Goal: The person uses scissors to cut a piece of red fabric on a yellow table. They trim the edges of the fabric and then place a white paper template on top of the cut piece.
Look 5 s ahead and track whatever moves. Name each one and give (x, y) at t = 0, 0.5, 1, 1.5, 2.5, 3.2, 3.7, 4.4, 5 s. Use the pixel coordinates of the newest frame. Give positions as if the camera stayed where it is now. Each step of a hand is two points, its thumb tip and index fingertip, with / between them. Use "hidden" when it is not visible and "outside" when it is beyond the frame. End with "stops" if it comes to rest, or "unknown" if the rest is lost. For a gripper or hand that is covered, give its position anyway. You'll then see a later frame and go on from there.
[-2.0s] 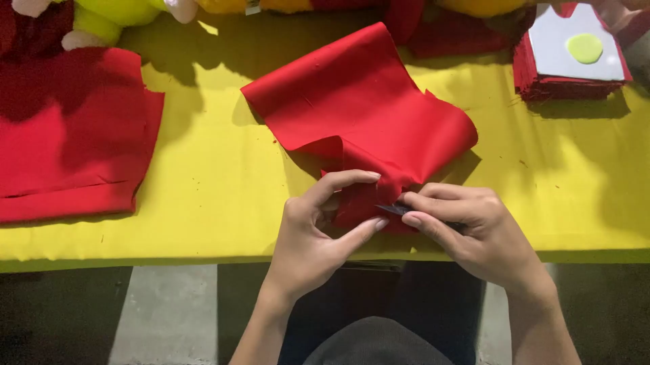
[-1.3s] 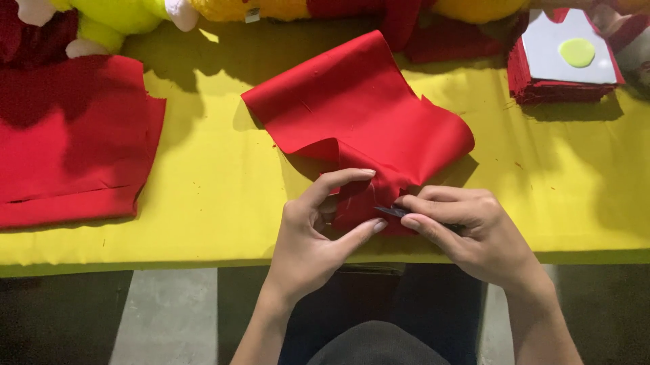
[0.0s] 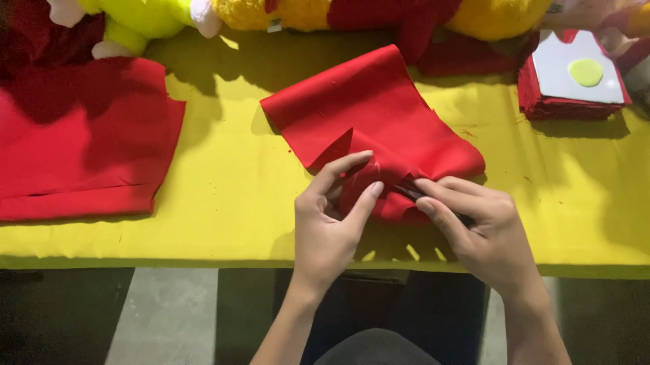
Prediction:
red fabric piece with chalk outline: (374, 135) (371, 133) (375, 135) (373, 148) (373, 148) (377, 152) (379, 151) (377, 147) (376, 120)
small dark thread snips: (418, 196) (432, 214) (425, 185) (438, 199) (410, 195) (405, 206) stops
left hand: (381, 186)/(372, 156) (373, 183)/(359, 146) (382, 181)/(383, 155) (389, 197)/(381, 166) (382, 198)/(373, 163) (391, 209)/(382, 170) (392, 211)/(381, 168) (398, 215)/(373, 149) (400, 198)/(373, 144)
right hand: (420, 204)/(413, 183) (393, 216)/(414, 192) (412, 187)/(420, 169) (414, 196)/(437, 178) (408, 205)/(407, 199) (407, 217)/(404, 199) (411, 218)/(403, 193) (408, 215)/(402, 192) (409, 211)/(402, 200)

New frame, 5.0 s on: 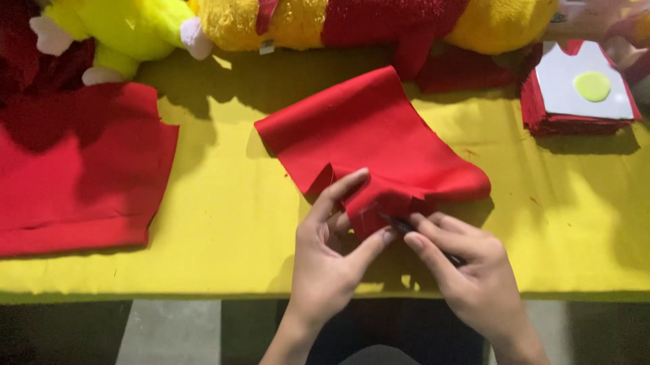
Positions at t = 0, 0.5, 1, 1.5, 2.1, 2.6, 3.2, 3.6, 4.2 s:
left hand: (398, 232)/(369, 174) (400, 233)/(369, 176) (409, 233)/(374, 177) (408, 233)/(373, 178) (406, 232)/(373, 177) (399, 237)/(379, 179) (395, 234)/(375, 180) (398, 228)/(380, 174) (395, 231)/(388, 174)
right hand: (409, 240)/(401, 227) (412, 242)/(404, 238) (418, 241)/(409, 234) (418, 245)/(406, 225) (418, 242)/(407, 234) (416, 245)/(408, 247) (416, 240)/(406, 233) (420, 238)/(406, 221) (419, 241)/(409, 242)

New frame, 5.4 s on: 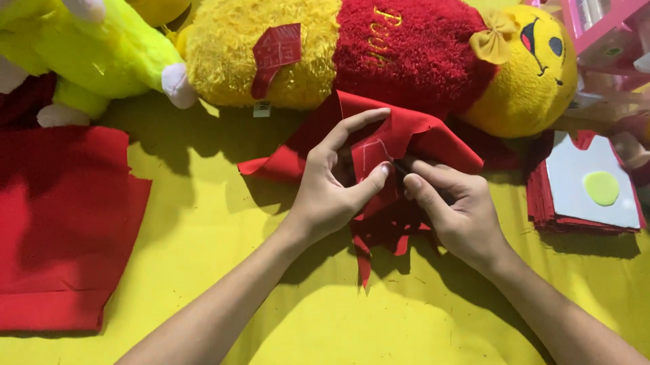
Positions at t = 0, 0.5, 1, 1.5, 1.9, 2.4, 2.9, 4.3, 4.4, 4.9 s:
small dark thread snips: (404, 169) (400, 170) (400, 172) (406, 178) (405, 183) (405, 180) (410, 170) stops
left hand: (389, 164)/(386, 113) (386, 162)/(383, 117) (389, 168)/(390, 112) (389, 175)/(397, 121) (395, 180)/(402, 123) (393, 180)/(401, 121) (396, 172)/(387, 111) (406, 177)/(394, 118) (407, 177)/(395, 116) (412, 180)/(397, 115)
right hand: (411, 180)/(402, 186) (408, 183)/(398, 190) (409, 185)/(398, 187) (410, 184)/(402, 208) (415, 186)/(405, 213) (416, 188)/(403, 209) (421, 179)/(404, 201) (418, 180)/(400, 173) stops

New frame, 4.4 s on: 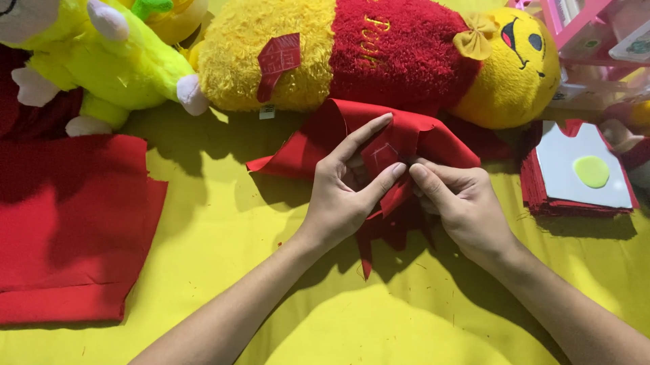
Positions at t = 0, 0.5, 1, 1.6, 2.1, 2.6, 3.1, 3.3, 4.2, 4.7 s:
red fabric piece with chalk outline: (386, 155) (386, 155) (387, 156) (386, 156) (377, 157) (380, 161) (380, 161) (381, 165) (384, 173) (383, 176)
small dark thread snips: (409, 162) (407, 162) (409, 162) (409, 161) (414, 158) (415, 153) (412, 152) (412, 157) (411, 176) (410, 179)
left hand: (402, 165)/(388, 109) (407, 167)/(389, 108) (409, 173)/(392, 108) (404, 170)/(389, 107) (368, 141)/(368, 112) (366, 140)/(376, 127) (379, 149)/(379, 118) (380, 157)/(377, 119) (392, 199)/(398, 163) (391, 203)/(401, 169)
right hand: (416, 170)/(399, 165) (414, 169)/(397, 169) (414, 167)/(394, 171) (419, 168)/(400, 171) (429, 168)/(405, 164) (429, 164)/(409, 149) (431, 161)/(414, 147) (428, 164)/(407, 151) (420, 178)/(447, 208) (418, 181)/(448, 211)

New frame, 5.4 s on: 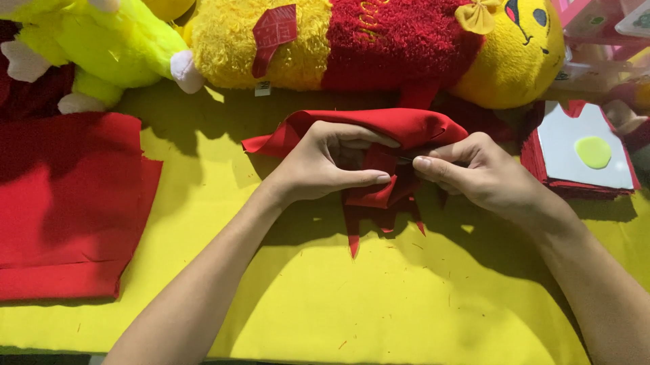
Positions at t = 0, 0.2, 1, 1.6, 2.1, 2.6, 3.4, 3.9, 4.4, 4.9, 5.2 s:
red fabric piece with chalk outline: (378, 154) (379, 155) (378, 156) (384, 144) (388, 134) (382, 132) (371, 140) (372, 143) (374, 139) (373, 146) (377, 155)
small dark thread snips: (406, 159) (405, 160) (403, 159) (409, 144) (434, 115) (414, 133) (417, 148) (410, 148) (410, 151) (409, 155) (409, 163)
left hand: (387, 181)/(400, 145) (390, 181)/(401, 145) (390, 182)/(401, 144) (393, 170)/(402, 113) (395, 156)/(391, 83) (379, 135)/(377, 96) (376, 157)/(386, 128) (374, 160)/(388, 135) (374, 151)/(379, 116) (378, 168)/(389, 126) (376, 191)/(393, 152)
right hand: (416, 163)/(436, 194) (413, 163)/(449, 190) (411, 165)/(431, 195) (418, 152)/(399, 149) (444, 122)/(428, 128) (426, 139)/(404, 133) (434, 149)/(409, 137) (425, 152)/(405, 149) (427, 153)/(404, 142) (424, 158)/(401, 153) (418, 163)/(433, 196)

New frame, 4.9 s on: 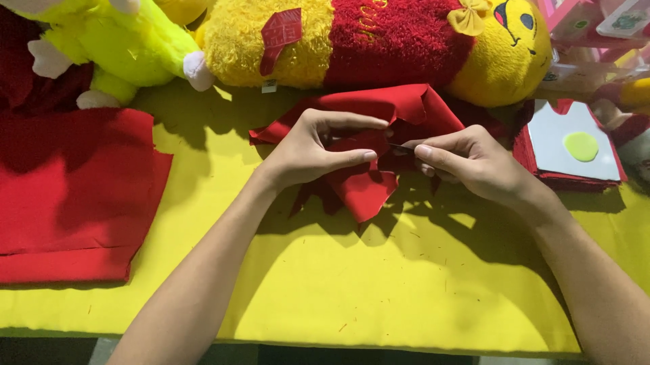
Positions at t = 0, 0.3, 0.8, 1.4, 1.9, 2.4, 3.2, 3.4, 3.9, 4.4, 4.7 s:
red fabric piece with chalk outline: (372, 137) (376, 147) (373, 148) stops
small dark thread snips: (406, 148) (406, 156) (402, 172) (402, 171) (401, 170) (401, 171) (397, 178) (397, 179) (395, 179) stops
left hand: (377, 157)/(387, 119) (374, 178)/(390, 143) (375, 194)/(397, 161) (378, 196)/(399, 163) (377, 193)/(399, 161) (376, 196)/(397, 164) (375, 202)/(397, 171) (375, 202)/(398, 170) (374, 201)/(400, 167) (379, 196)/(403, 159) (380, 195)/(403, 157)
right hand: (420, 151)/(399, 147) (415, 156)/(429, 187) (411, 174)/(431, 200) (414, 171)/(412, 188) (411, 171)/(432, 191) (414, 172)/(419, 191) (406, 182)/(399, 173) (406, 182)/(405, 186) (402, 184)/(407, 181) (399, 178)/(406, 189) (397, 178)/(429, 195)

